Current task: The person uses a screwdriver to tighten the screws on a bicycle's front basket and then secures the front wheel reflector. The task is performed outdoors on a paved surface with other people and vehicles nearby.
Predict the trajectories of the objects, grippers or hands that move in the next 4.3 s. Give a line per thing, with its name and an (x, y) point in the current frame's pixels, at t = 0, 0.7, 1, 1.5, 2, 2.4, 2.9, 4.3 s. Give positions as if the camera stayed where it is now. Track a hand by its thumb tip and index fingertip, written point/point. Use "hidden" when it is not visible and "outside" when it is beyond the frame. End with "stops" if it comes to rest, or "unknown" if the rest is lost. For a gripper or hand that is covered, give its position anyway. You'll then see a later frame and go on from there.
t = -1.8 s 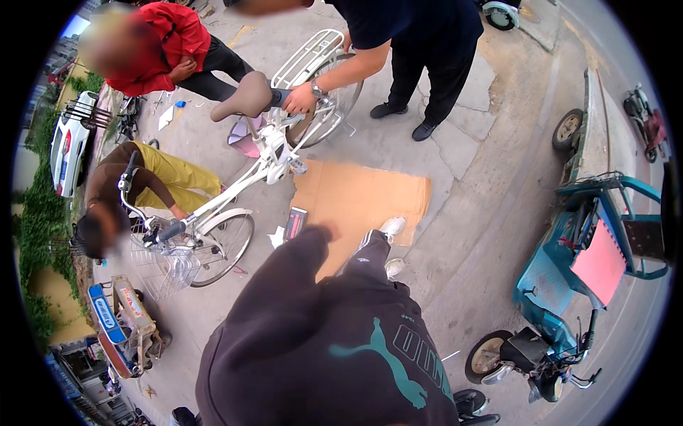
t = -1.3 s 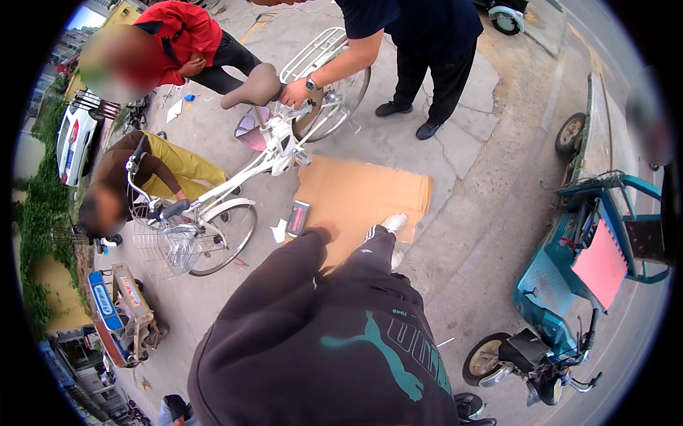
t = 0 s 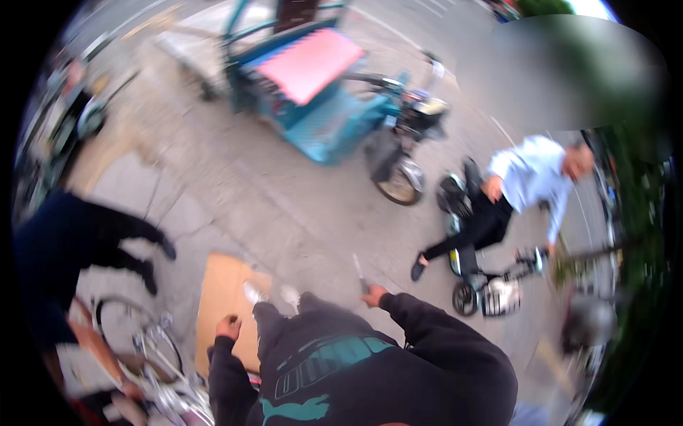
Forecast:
black-handled screwdriver: (361, 277) (357, 330) (344, 325) (549, 335) (407, 294) (378, 323) (343, 288) (225, 362)
left hand: (240, 320)/(235, 317) (226, 275)/(227, 275) (229, 263)/(228, 263) (241, 274)/(240, 274) (254, 317)/(249, 319) (260, 357)/(256, 357) (257, 362)/(255, 360) (207, 363)/(212, 363)
right hand: (358, 298)/(368, 300) (345, 344)/(350, 346) (330, 332)/(336, 335) (540, 334)/(547, 333) (402, 311)/(406, 311) (372, 330)/(378, 329) (343, 296)/(353, 297) (236, 363)/(237, 356)

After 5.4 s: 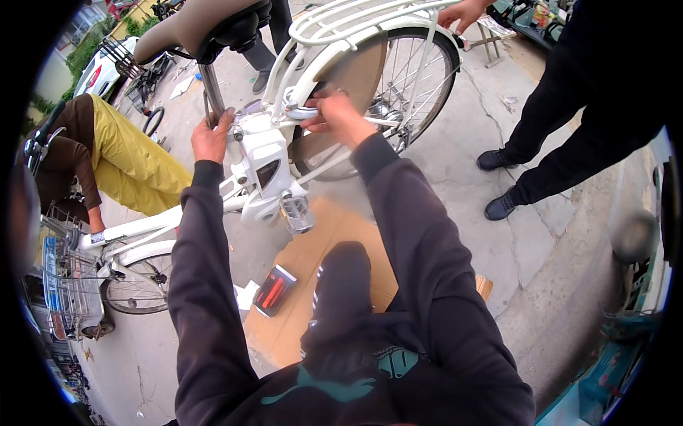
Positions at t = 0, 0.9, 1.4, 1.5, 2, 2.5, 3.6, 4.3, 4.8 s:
black-handled screwdriver: (208, 111) (210, 111) (204, 114) (210, 109) (200, 113) (201, 116) (195, 123) (206, 117) (207, 117)
left hand: (230, 109)/(224, 114) (233, 109)/(226, 116) (228, 112)/(222, 119) (235, 109)/(228, 116) (225, 112)/(220, 120) (225, 109)/(222, 118) (216, 114)/(215, 119) (228, 112)/(225, 118) (232, 115)/(226, 120)
right hand: (319, 108)/(316, 97) (315, 106)/(305, 104) (298, 118)/(295, 110) (302, 120)/(305, 103) (294, 134)/(302, 116) (396, 139)/(389, 135) (418, 133)/(409, 130) (355, 156)/(341, 147) (319, 117)/(303, 115)

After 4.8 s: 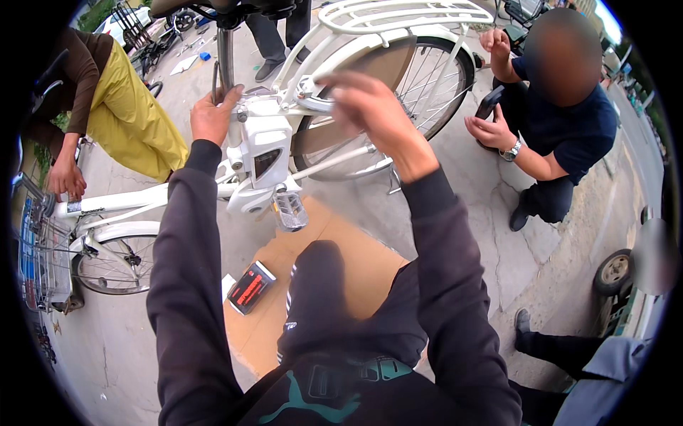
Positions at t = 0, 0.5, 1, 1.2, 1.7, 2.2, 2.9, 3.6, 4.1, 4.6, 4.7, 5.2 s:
black-handled screwdriver: (216, 87) (231, 75) (228, 72) (225, 75) (227, 76) (236, 80) (233, 86) (200, 90) stops
left hand: (243, 90)/(235, 95) (250, 79)/(241, 86) (249, 77)/(241, 85) (246, 76)/(240, 85) (251, 78)/(243, 84) (253, 85)/(246, 89) (249, 92)/(246, 89) (222, 85)/(221, 79) stops
right hand: (343, 105)/(324, 101) (391, 275)/(389, 270) (356, 284)/(354, 278) (357, 266)/(353, 253) (335, 148)/(337, 125) (319, 117)/(327, 118) (311, 119)/(316, 121) (305, 119)/(306, 121) stops

